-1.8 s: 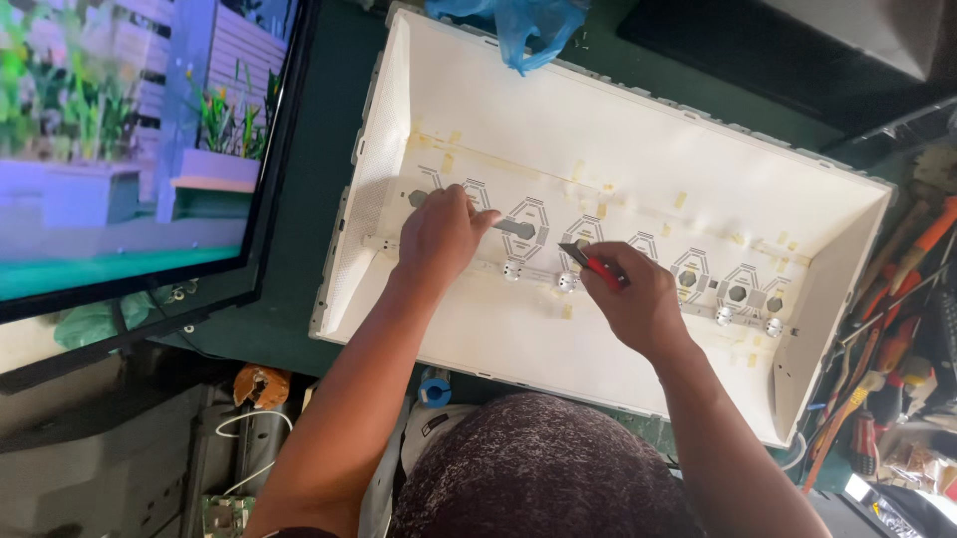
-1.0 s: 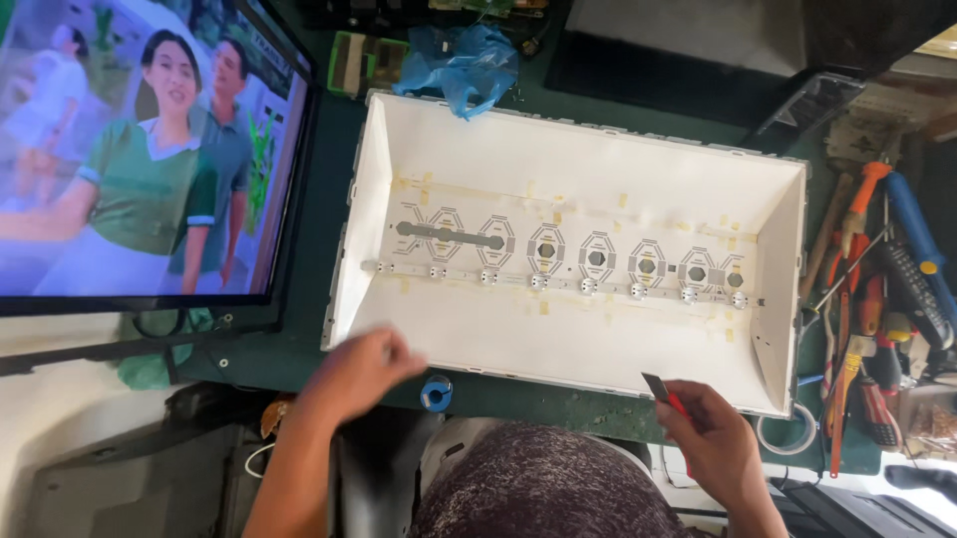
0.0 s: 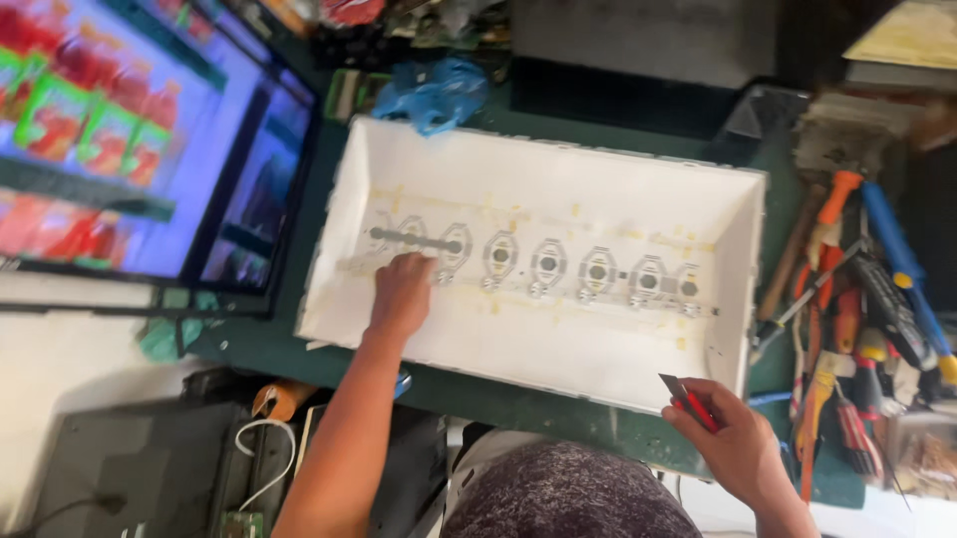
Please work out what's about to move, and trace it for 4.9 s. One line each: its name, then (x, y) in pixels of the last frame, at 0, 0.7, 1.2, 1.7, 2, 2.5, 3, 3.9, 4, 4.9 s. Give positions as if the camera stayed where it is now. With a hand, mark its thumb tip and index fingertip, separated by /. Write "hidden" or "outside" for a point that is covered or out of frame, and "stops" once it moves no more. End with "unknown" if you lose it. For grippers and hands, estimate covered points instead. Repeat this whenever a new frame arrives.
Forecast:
red utility knife: (692, 403) (629, 285) (628, 280) (635, 280) stops
white LED backlight strip: (546, 290) (546, 278) (534, 258) (538, 264) (534, 268) stops
left hand: (428, 285)/(436, 260) (434, 269)/(442, 255) (370, 236)/(374, 218) (356, 235)/(360, 225) (356, 232)/(359, 224) (359, 230)/(362, 222) (360, 230)/(362, 222) (359, 228)/(361, 225) (359, 229)/(362, 225) (453, 291)/(445, 251)
right hand: (668, 414)/(681, 394) (618, 300)/(622, 267) (619, 285)/(626, 271) (622, 283)/(635, 273) (620, 289)/(635, 275) (623, 290)/(638, 280) (623, 291)/(640, 283) (627, 292)/(638, 277) stops

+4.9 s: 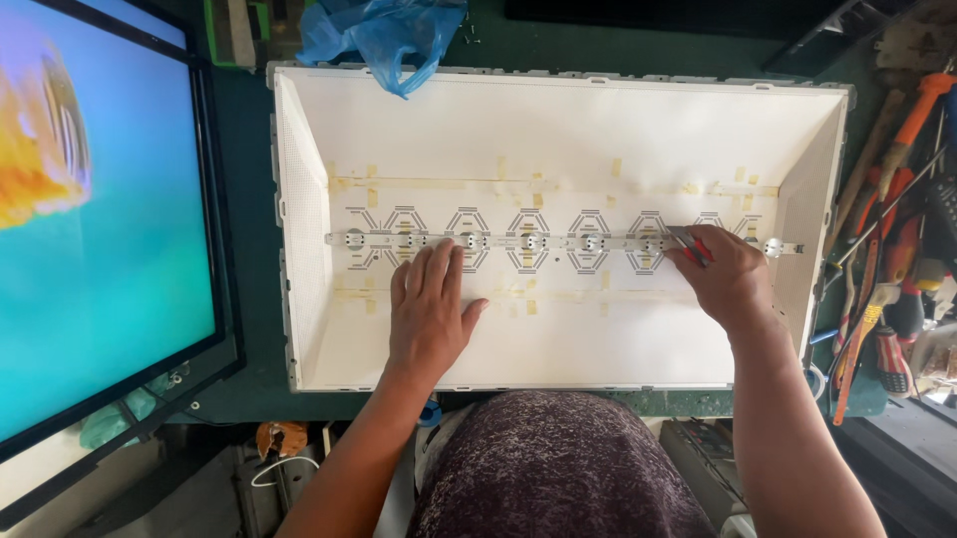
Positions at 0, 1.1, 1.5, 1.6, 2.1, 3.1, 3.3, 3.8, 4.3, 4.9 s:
red utility knife: (694, 248) (690, 249) (689, 247) (690, 247) (693, 246) (612, 240) (534, 242) (536, 243) (539, 241) (553, 240)
right hand: (679, 253)/(689, 234) (670, 257)/(683, 235) (666, 252)/(685, 246) (667, 253)/(685, 246) (678, 254)/(690, 234) (610, 244)/(600, 226) (541, 247)/(526, 231) (520, 243)/(497, 234) (521, 245)/(490, 234) (530, 244)/(501, 238)

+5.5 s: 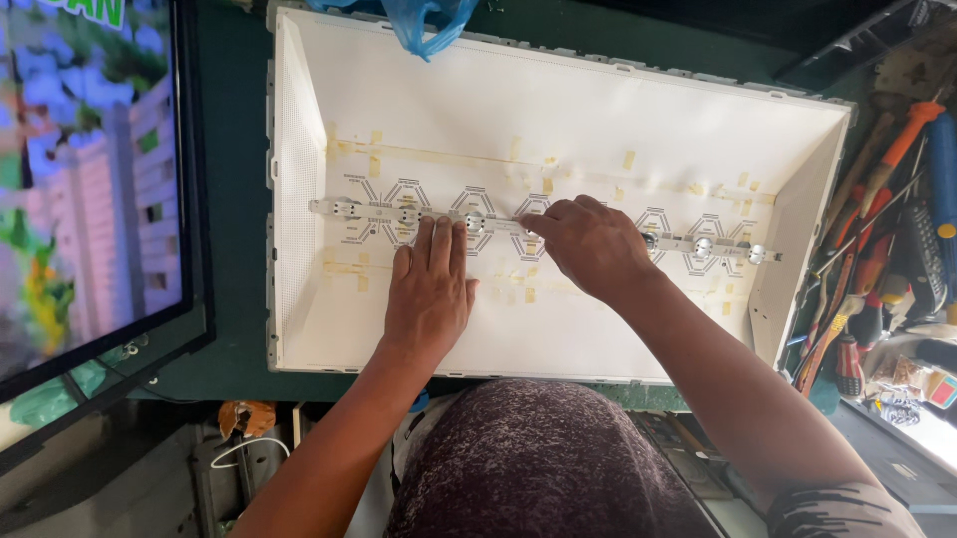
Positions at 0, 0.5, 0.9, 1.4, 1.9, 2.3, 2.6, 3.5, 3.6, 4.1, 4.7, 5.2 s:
red utility knife: (577, 232) (582, 229) (551, 240) (548, 241) (550, 240) (558, 241) (566, 243) (582, 229) (603, 221) (593, 263) (561, 239) (525, 226)
white LED backlight strip: (555, 230) (554, 230) (555, 231) (553, 230) (553, 230) (552, 230) (549, 229) (554, 231) (553, 230) (557, 256) (553, 281) (553, 281)
left hand: (472, 280)/(458, 225) (473, 281)/(458, 227) (473, 281)/(459, 226) (472, 279)/(458, 224) (472, 279)/(458, 224) (471, 280)/(458, 225) (471, 280)/(457, 225) (471, 281)/(457, 225) (468, 279)/(456, 223) (461, 290)/(447, 240) (495, 254)/(474, 225) (487, 257)/(476, 230)
right hand: (556, 231)/(528, 221) (560, 235)/(535, 225) (528, 240)/(504, 231) (528, 243)/(497, 229) (527, 243)/(498, 231) (532, 247)/(507, 233) (541, 247)/(514, 234) (569, 243)/(565, 207) (584, 249)/(591, 196) (592, 271)/(584, 251) (559, 243)/(551, 231) (522, 223)/(507, 216)

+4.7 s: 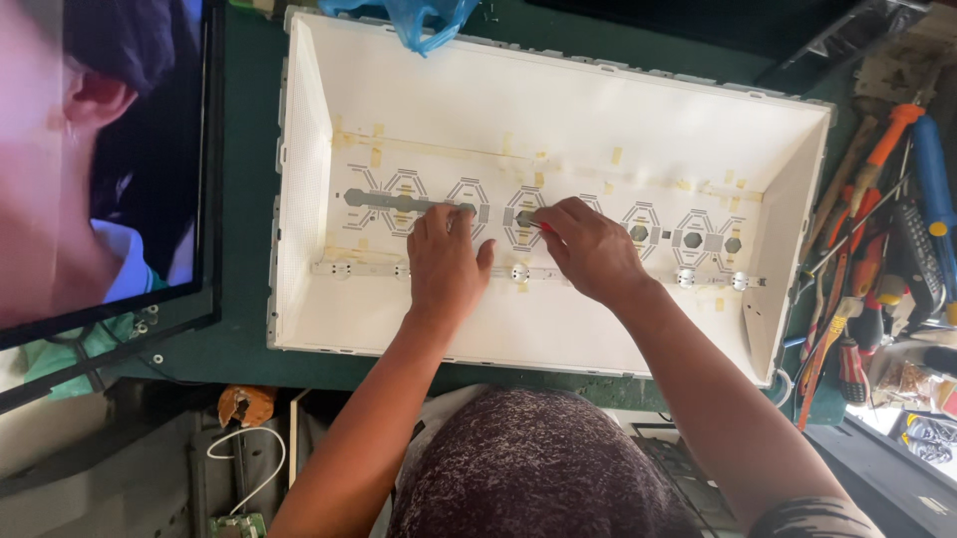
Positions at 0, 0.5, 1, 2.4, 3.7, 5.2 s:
red utility knife: (549, 229) (515, 216) (513, 214) (513, 224) (579, 222) (565, 222)
left hand: (487, 245)/(468, 216) (480, 248)/(469, 220) (479, 247)/(468, 220) (481, 246)/(464, 219) (482, 250)/(468, 221) (499, 261)/(494, 222)
right hand: (547, 232)/(540, 221) (513, 214)/(498, 207) (514, 210)/(498, 208) (516, 223)/(494, 219) (571, 229)/(564, 206) (551, 223)/(529, 215)

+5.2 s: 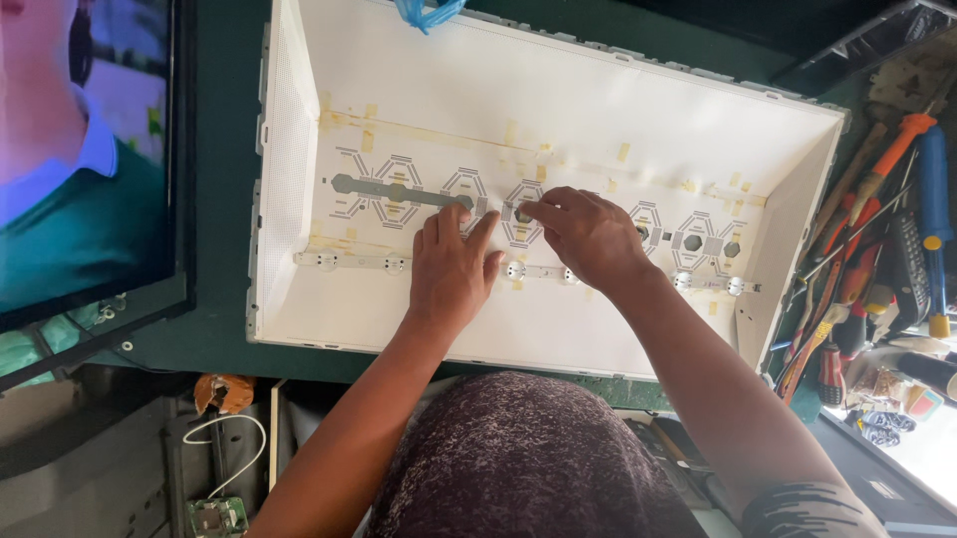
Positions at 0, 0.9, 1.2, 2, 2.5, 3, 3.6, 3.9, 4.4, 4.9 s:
red utility knife: (568, 220) (558, 225) (562, 223) (567, 218) (550, 229) (544, 227) (546, 232) (548, 236) (665, 308) (702, 402)
small white reflector sheet scrap: hidden hidden hidden hidden hidden (510, 212) (473, 202) (459, 202) (380, 406) (387, 442)
left hand: (495, 256)/(492, 216) (493, 256)/(485, 210) (494, 257)/(483, 209) (493, 258)/(481, 214) (494, 258)/(483, 216) (508, 227)/(507, 196) (471, 208)/(463, 208) (446, 204)/(442, 196) (371, 392)/(383, 388) (381, 441)/(387, 429)
right hand: (553, 220)/(530, 211) (554, 223)/(538, 211) (546, 230)/(526, 219) (565, 231)/(557, 203) (548, 239)/(540, 220) (539, 237)/(530, 214) (535, 249)/(530, 212) (537, 250)/(531, 212) (636, 311)/(648, 307) (678, 411)/(677, 384)

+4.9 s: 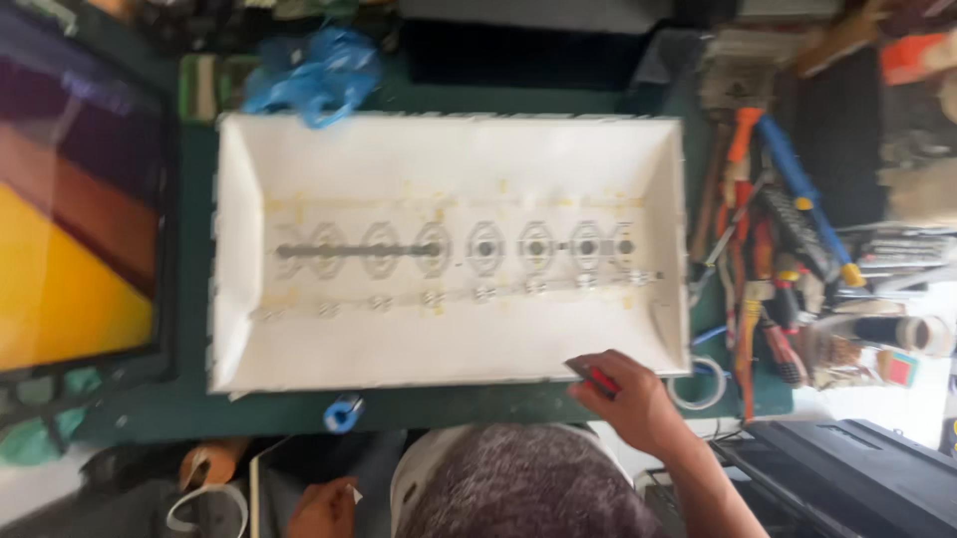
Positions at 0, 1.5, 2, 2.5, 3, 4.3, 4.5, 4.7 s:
red utility knife: (597, 378) (699, 425) (661, 335) (609, 252) (614, 252) (630, 253) stops
white LED backlight strip: (461, 296) (457, 277) (452, 249) (451, 258) (461, 261) stops
left hand: (348, 493)/(356, 482) (379, 282)/(388, 268) (382, 260)/(396, 247) (391, 253)/(399, 240) stops
right hand: (575, 389)/(575, 367) (670, 421)/(677, 416) (628, 339)/(644, 322) (599, 259)/(604, 239) (602, 256)/(612, 243) (617, 256)/(630, 246) stops

